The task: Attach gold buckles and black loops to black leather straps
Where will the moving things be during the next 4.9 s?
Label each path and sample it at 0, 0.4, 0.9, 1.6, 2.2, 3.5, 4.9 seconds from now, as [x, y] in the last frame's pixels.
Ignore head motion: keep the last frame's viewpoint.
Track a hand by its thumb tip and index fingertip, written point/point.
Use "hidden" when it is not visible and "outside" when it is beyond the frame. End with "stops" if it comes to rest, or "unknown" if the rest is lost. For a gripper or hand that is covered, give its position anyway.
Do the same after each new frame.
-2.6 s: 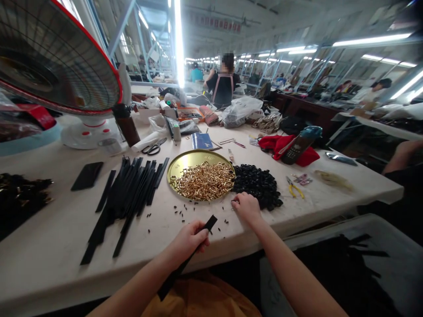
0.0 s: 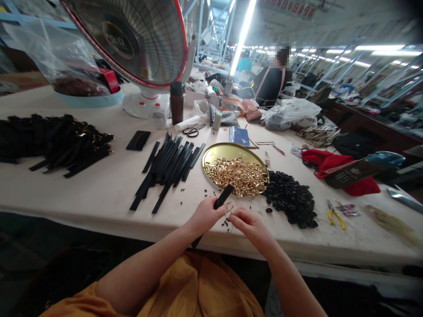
black leather strap: [212, 216] [216, 221] [227, 218] [229, 223] [236, 224] [237, 208] [232, 224]
gold buckle: [229, 209] [235, 214] [242, 211] [235, 221] [233, 226] hidden hidden
small black loop: hidden hidden hidden hidden hidden [256, 204] [238, 223]
left hand: [227, 207]/[223, 211] [234, 211]/[230, 218] [231, 219]/[231, 225] [234, 226]/[231, 233] [233, 228]/[232, 238] [240, 209]/[237, 219] [233, 224]/[233, 232]
right hand: [230, 217]/[230, 222] [236, 216]/[235, 212] [243, 211]/[242, 208] [239, 219]/[237, 222] [237, 224]/[238, 227] [261, 202]/[259, 200] [241, 222]/[236, 218]

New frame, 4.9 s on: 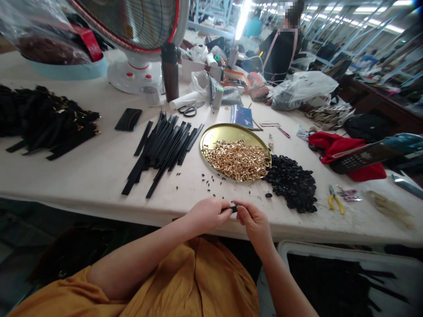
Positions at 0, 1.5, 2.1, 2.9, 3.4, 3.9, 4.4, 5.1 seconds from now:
black leather strap: [229, 210] [226, 211] [226, 218] [222, 194] [220, 189] stops
black leather strap: hidden hidden hidden hidden hidden hidden [210, 262] [232, 235]
gold buckle: hidden hidden [242, 217] [238, 194] [239, 192] stops
left hand: [230, 210]/[229, 218] [228, 216]/[224, 217] [223, 222]/[224, 220] [219, 186]/[216, 183] [196, 145]/[191, 142] unknown
right hand: [239, 208]/[233, 204] [239, 208]/[237, 214] [234, 216]/[234, 212] [232, 195]/[234, 191] [235, 195]/[237, 187] [248, 194]/[247, 186] [266, 196]/[265, 193] [279, 189]/[282, 190]

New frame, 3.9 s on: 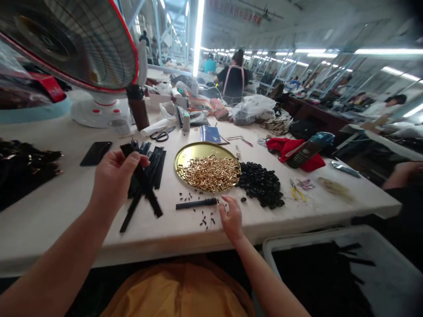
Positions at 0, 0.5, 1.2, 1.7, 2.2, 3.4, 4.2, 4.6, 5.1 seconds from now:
black leather strap: hidden [194, 283] [210, 247] [202, 248] [212, 228] [203, 199] [202, 216] [201, 218] [208, 215]
gold buckle: hidden hidden hidden hidden hidden [220, 192] [217, 207] [215, 211] [208, 217]
small black loop: hidden hidden [252, 195] [228, 213] [218, 225] hidden hidden hidden hidden
right hand: [224, 204]/[222, 197] [242, 202]/[241, 199] [251, 193]/[254, 193] [230, 212]/[227, 207] [221, 222]/[221, 218] [219, 190]/[220, 190] [217, 208]/[215, 205] [217, 209]/[218, 206] [209, 217]/[208, 209]

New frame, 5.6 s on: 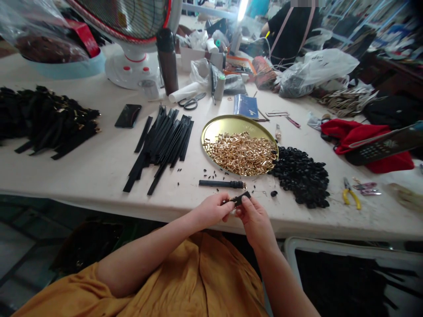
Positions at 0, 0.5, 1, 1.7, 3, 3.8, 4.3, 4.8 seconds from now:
black leather strap: [231, 201] [239, 207] [240, 201] [238, 203] [234, 208] [227, 210] [221, 173] [218, 174]
gold buckle: [234, 203] [236, 206] hidden hidden [255, 207] [246, 191] [242, 183] [240, 178]
small black loop: [274, 194] [274, 194] [275, 190] [249, 203] [242, 207] hidden hidden hidden
left hand: [235, 205]/[232, 210] [241, 211]/[234, 216] [243, 203]/[240, 208] [243, 205]/[241, 211] [238, 213]/[239, 210] [236, 213]/[237, 199] [207, 164]/[205, 164] [178, 154]/[179, 153]
right hand: [243, 197]/[239, 202] [241, 207]/[241, 210] [276, 195]/[272, 191] [253, 201]/[252, 199] [248, 203]/[252, 208] [244, 206]/[240, 206] [238, 184]/[241, 177] [239, 185]/[243, 177]

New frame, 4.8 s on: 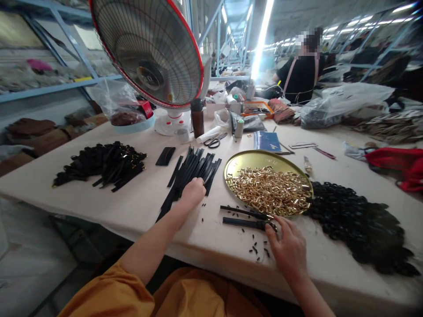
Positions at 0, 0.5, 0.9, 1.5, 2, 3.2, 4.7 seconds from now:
black leather strap: hidden [237, 280] [256, 276] [252, 265] [255, 246] [268, 242] [255, 237]
small black loop: hidden hidden hidden [330, 231] [317, 239] [272, 242] hidden
left hand: [205, 188]/[207, 187] [273, 271]/[272, 269] [276, 254]/[282, 249] [269, 251]/[277, 244] [259, 247]/[261, 254] [273, 242]/[271, 230] [260, 238]/[262, 250]
right hand: [269, 226]/[273, 216] [282, 239]/[278, 243] [340, 236]/[337, 235] [339, 238]/[337, 236] [318, 244]/[313, 238] [270, 244]/[272, 229] [277, 240]/[278, 232]

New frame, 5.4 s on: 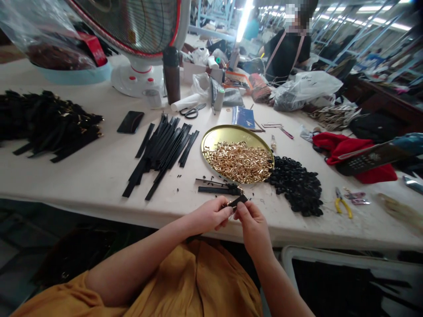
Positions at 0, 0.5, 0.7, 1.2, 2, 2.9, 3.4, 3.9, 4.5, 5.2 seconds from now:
black leather strap: [232, 204] [232, 208] [232, 209] [231, 210] [239, 204] [235, 202] [231, 206] [233, 210] [238, 211] [232, 217]
gold buckle: [233, 207] [230, 208] [230, 209] [228, 211] [237, 203] hidden hidden hidden [236, 208] [253, 212]
small black loop: hidden hidden hidden hidden hidden [273, 187] [241, 204] [242, 207] hidden hidden
left hand: [234, 210]/[230, 216] [236, 212]/[231, 220] [234, 214]/[230, 222] [233, 216]/[228, 222] [247, 209]/[234, 214] [245, 203]/[240, 210] [236, 209]/[234, 217] [237, 214]/[241, 214] [238, 215]/[244, 200] [235, 226]/[232, 222]
right hand: [239, 204]/[238, 210] [234, 210]/[234, 213] [234, 212]/[232, 212] [238, 210]/[234, 212] [243, 204]/[243, 207] [274, 188]/[271, 186] [247, 206]/[242, 197] [245, 208]/[242, 205] [244, 208]/[241, 211] [248, 213]/[250, 218]

